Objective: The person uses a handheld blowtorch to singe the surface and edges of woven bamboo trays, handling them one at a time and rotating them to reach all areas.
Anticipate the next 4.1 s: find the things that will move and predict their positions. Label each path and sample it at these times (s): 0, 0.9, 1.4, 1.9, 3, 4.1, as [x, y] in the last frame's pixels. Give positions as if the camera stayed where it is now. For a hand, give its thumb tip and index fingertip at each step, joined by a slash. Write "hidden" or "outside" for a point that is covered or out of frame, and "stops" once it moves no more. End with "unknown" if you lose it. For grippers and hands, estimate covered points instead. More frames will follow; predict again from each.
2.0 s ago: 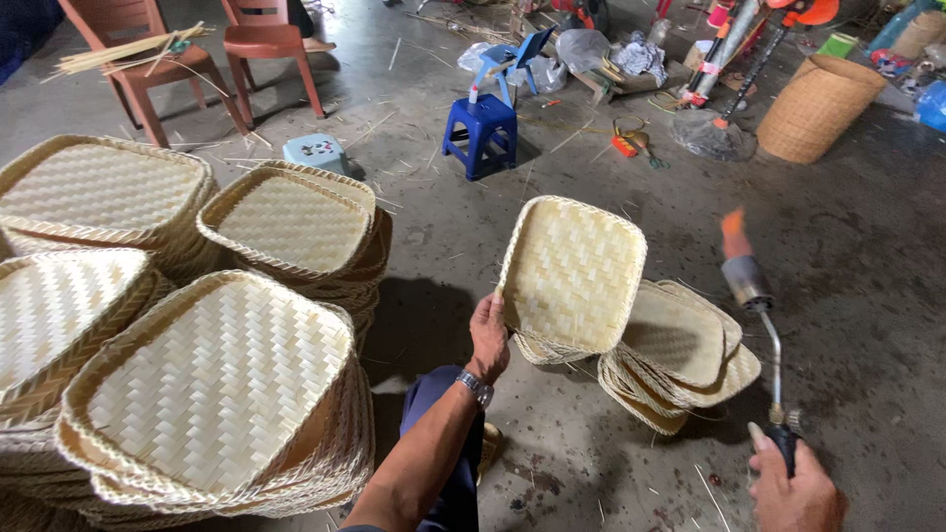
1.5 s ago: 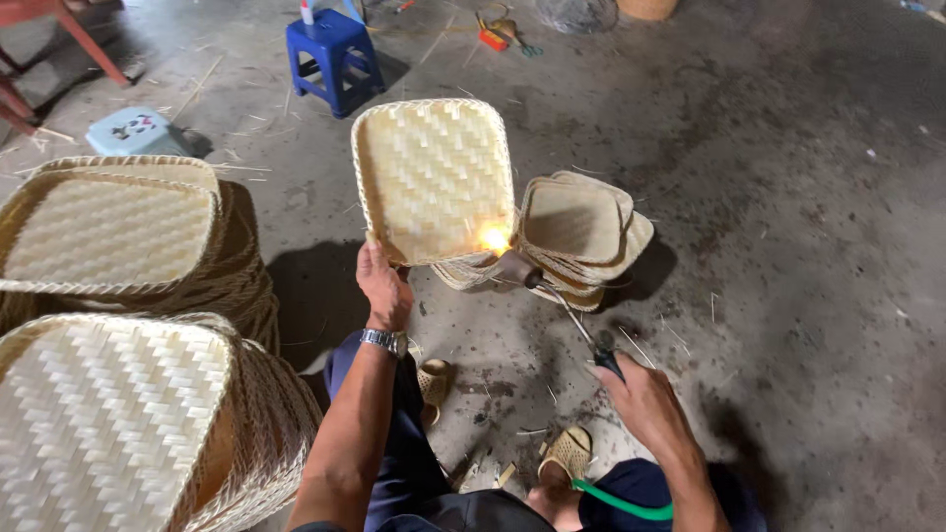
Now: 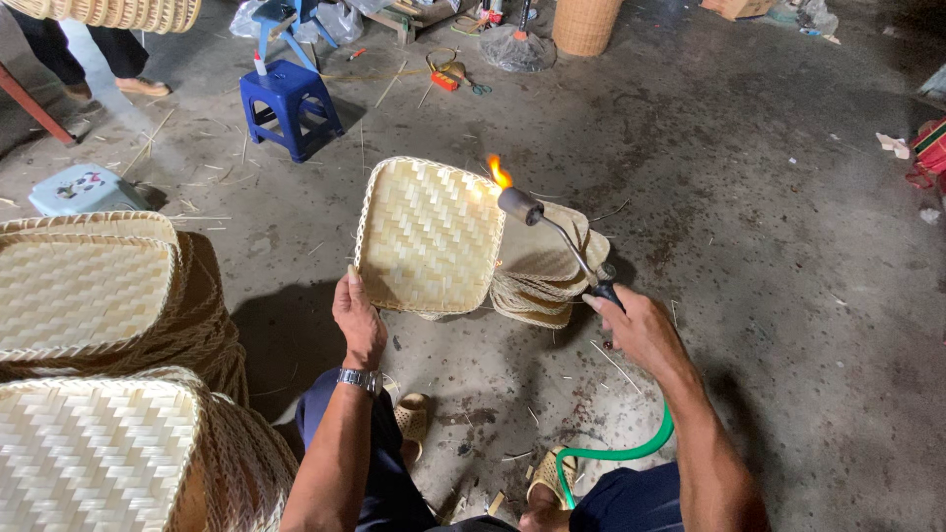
gas blowtorch with green hose: [571, 247] [567, 254] [525, 258] [511, 296] [493, 233] [580, 251]
square woven bamboo tray: [429, 236] [444, 251] [456, 261] [426, 227] [438, 244] [511, 362]
left hand: [351, 276]/[365, 273] [371, 275]/[381, 270] [384, 279]/[395, 276] [355, 276]/[366, 273] [366, 276]/[376, 275] [460, 303]/[470, 298]
right hand: [598, 298]/[599, 307] [591, 297]/[602, 317] [555, 299]/[559, 312] [538, 338]/[542, 327] [527, 277]/[526, 273] [579, 330]/[598, 327]

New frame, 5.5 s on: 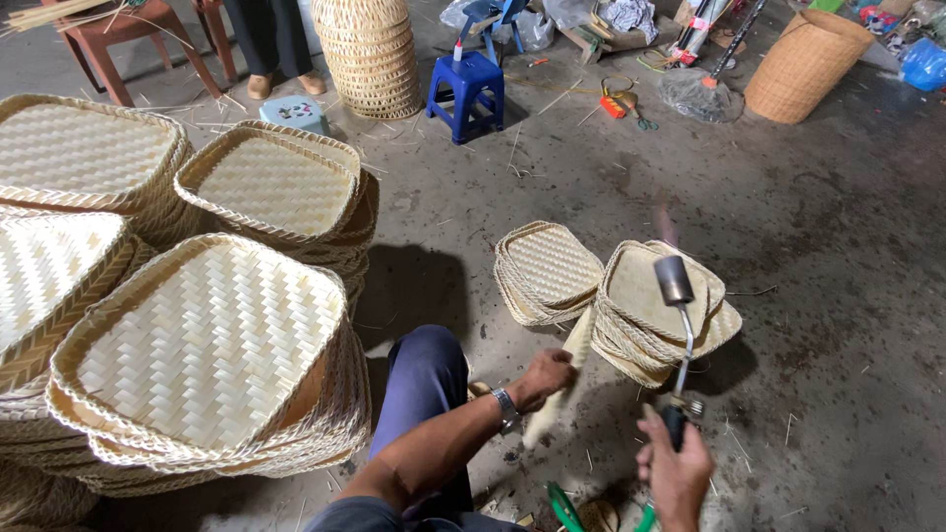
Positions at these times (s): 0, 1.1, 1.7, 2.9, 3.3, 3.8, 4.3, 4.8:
gas blowtorch with green hose: [687, 347] [651, 358] [664, 352] [685, 334] [639, 349] [655, 383] [688, 377] [725, 342]
square woven bamboo tray: [562, 377] [554, 289] [557, 282] [590, 277] [581, 247] [547, 228] [548, 225] [554, 237]
left hand: [579, 374]/[576, 365] [516, 282]/[520, 286] [504, 273]/[512, 272] [519, 276]/[529, 274] [516, 265]/[533, 255] [479, 247]/[493, 236] [467, 240]/[483, 225] [466, 237]/[482, 230]
right hand: [650, 419]/[651, 425] [669, 426]/[662, 431] [685, 424]/[678, 428] [707, 413]/[703, 416] [673, 420]/[678, 416] [688, 450]/[689, 458] [715, 446]/[714, 464] [748, 414]/[739, 420]

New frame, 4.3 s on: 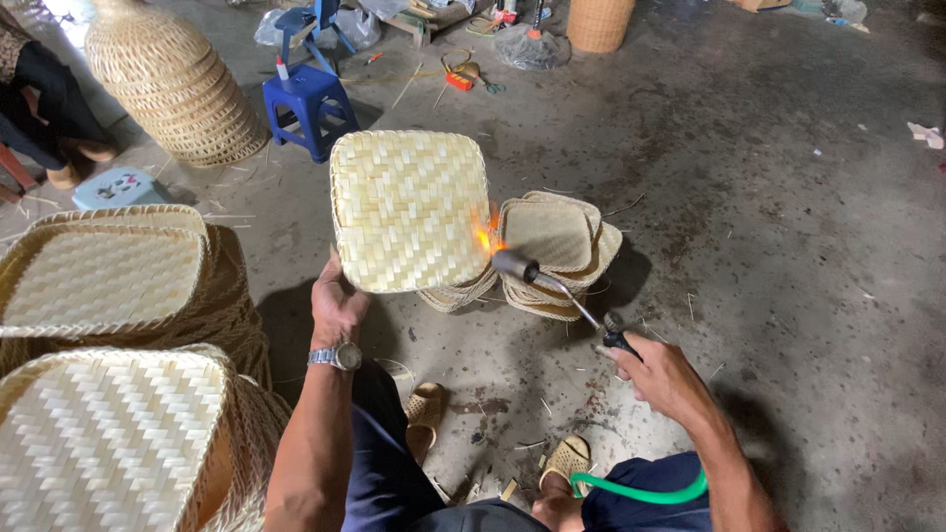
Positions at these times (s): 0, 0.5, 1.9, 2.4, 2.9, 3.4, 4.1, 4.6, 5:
gas blowtorch with green hose: [573, 300] [589, 257] [600, 252] [598, 270] [539, 277] [570, 321] [559, 342] [544, 290] [563, 285]
square woven bamboo tray: [411, 210] [419, 220] [442, 239] [447, 246] [464, 243] [440, 236] [461, 242] [465, 257] [426, 238]
left hand: [337, 253]/[349, 232] [335, 250]/[349, 238] [359, 254]/[374, 253] [373, 264]/[383, 261] [418, 267]/[426, 258] [384, 258]/[397, 241] [407, 260]/[420, 252] [427, 264]/[433, 255] [425, 280]/[425, 269]
right hand: [611, 349]/[618, 364] [623, 310]/[622, 318] [628, 304]/[637, 329] [621, 316]/[628, 338] [585, 327]/[583, 336] [602, 359]/[605, 372] [597, 382]/[605, 399] [592, 342]/[584, 347] [598, 336]/[591, 338]

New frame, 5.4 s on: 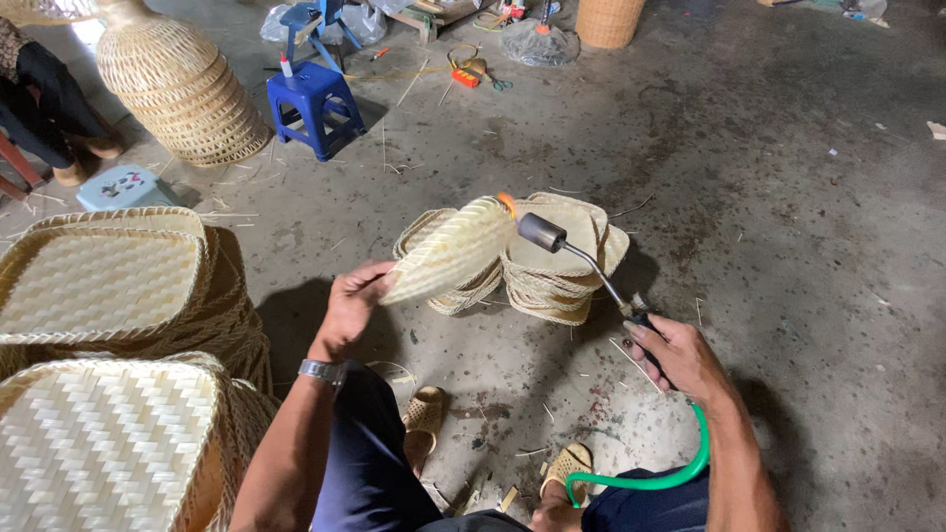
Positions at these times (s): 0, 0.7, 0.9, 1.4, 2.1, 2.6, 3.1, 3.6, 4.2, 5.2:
gas blowtorch with green hose: [602, 275] [546, 325] [553, 310] [587, 293] [584, 240] [579, 237] [572, 244] [560, 241] [507, 264] [560, 255]
square woven bamboo tray: [449, 251] [422, 215] [419, 222] [349, 252] [338, 338] stops
square woven bamboo tray: [426, 233] [426, 233] [426, 233] [426, 233] [426, 233] [426, 233] [447, 235] [425, 212] [403, 149] [435, 167]
left hand: [390, 280]/[398, 268] [396, 252]/[402, 239] [406, 257]/[407, 248] [357, 301]/[361, 290] [415, 300]/[407, 297] [454, 266]/[439, 281] [447, 264]/[447, 273] [429, 245]/[427, 252] [412, 220]/[411, 225] [411, 235]/[416, 231]
right hand: [634, 329]/[635, 350] [587, 375]/[586, 389] [591, 366]/[589, 376] [620, 352]/[619, 356] [601, 292]/[597, 304] [590, 289]/[583, 299] [583, 292]/[577, 304] [569, 287]/[566, 294] [536, 312]/[540, 311] [579, 310]/[587, 307]

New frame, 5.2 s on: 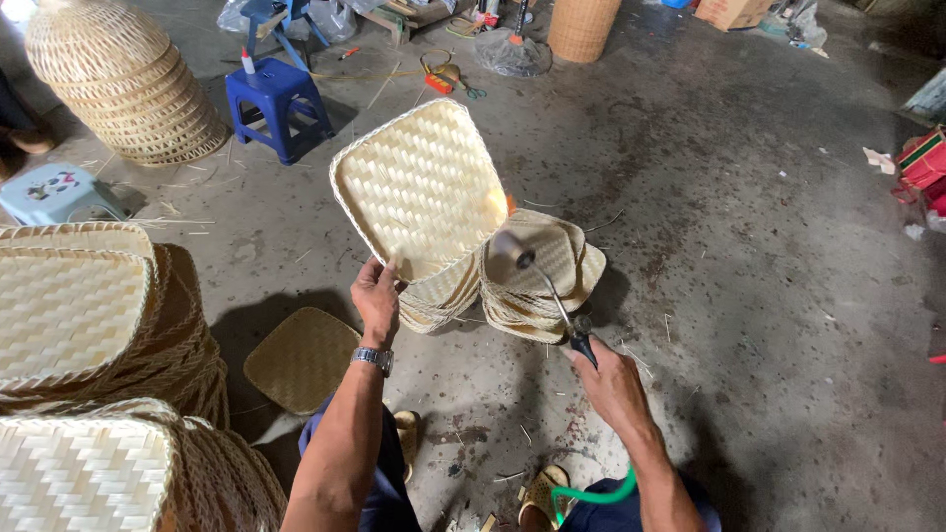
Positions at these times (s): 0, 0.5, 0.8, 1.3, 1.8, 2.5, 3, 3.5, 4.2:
gas blowtorch with green hose: [553, 293] [579, 312] [590, 303] [604, 288] [584, 269] [520, 299] [561, 320] [574, 247] [582, 257]
square woven bamboo tray: [418, 189] [444, 208] [456, 218] [474, 239] [485, 253] [485, 237] [462, 218] [492, 249] [489, 252]
left hand: [391, 261]/[396, 257] [394, 256]/[394, 250] [399, 257]/[392, 248] [407, 263]/[400, 255] [420, 268]/[411, 260] [420, 266]/[420, 258] [407, 261]/[411, 252] [426, 270]/[428, 264] [427, 271]/[427, 263]
right hand: [573, 353]/[580, 349] [604, 369]/[611, 366] [609, 362]/[619, 360] [619, 347]/[622, 345] [599, 327]/[601, 328] [548, 351]/[554, 346] [578, 372]/[587, 371] [589, 304]/[597, 310] [596, 317]/[604, 321]

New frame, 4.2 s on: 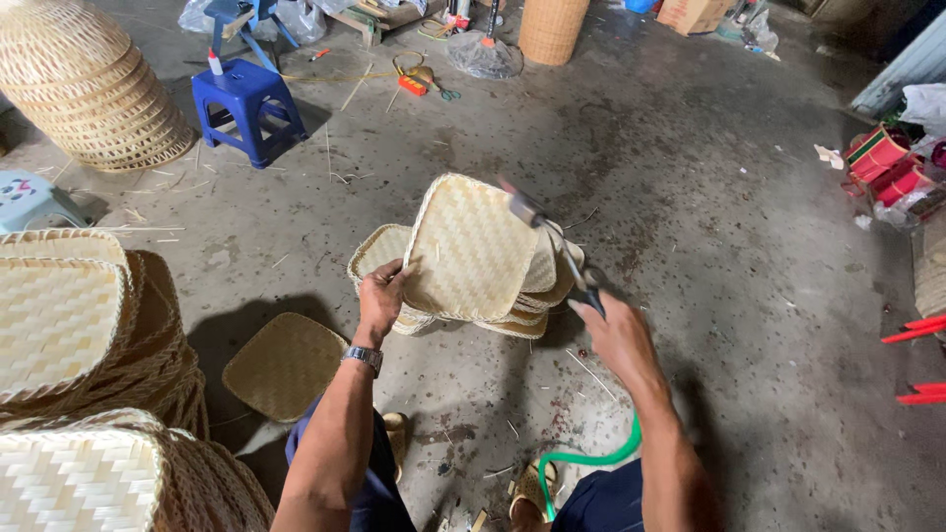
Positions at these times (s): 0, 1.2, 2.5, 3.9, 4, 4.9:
gas blowtorch with green hose: [562, 248] [552, 249] [534, 306] [553, 245] [532, 240] [536, 293]
square woven bamboo tray: [470, 248] [499, 359] [419, 205] [441, 242] [446, 245] [438, 280]
left hand: [409, 269]/[409, 261] [462, 298]/[464, 278] [387, 260]/[388, 251] [386, 261]/[394, 256] [391, 260]/[401, 253] [400, 273]/[396, 259]
right hand: [577, 306]/[585, 309] [555, 314]/[573, 304] [566, 356]/[564, 355] [572, 298]/[574, 300] [553, 297]/[555, 299] [577, 354]/[568, 352]

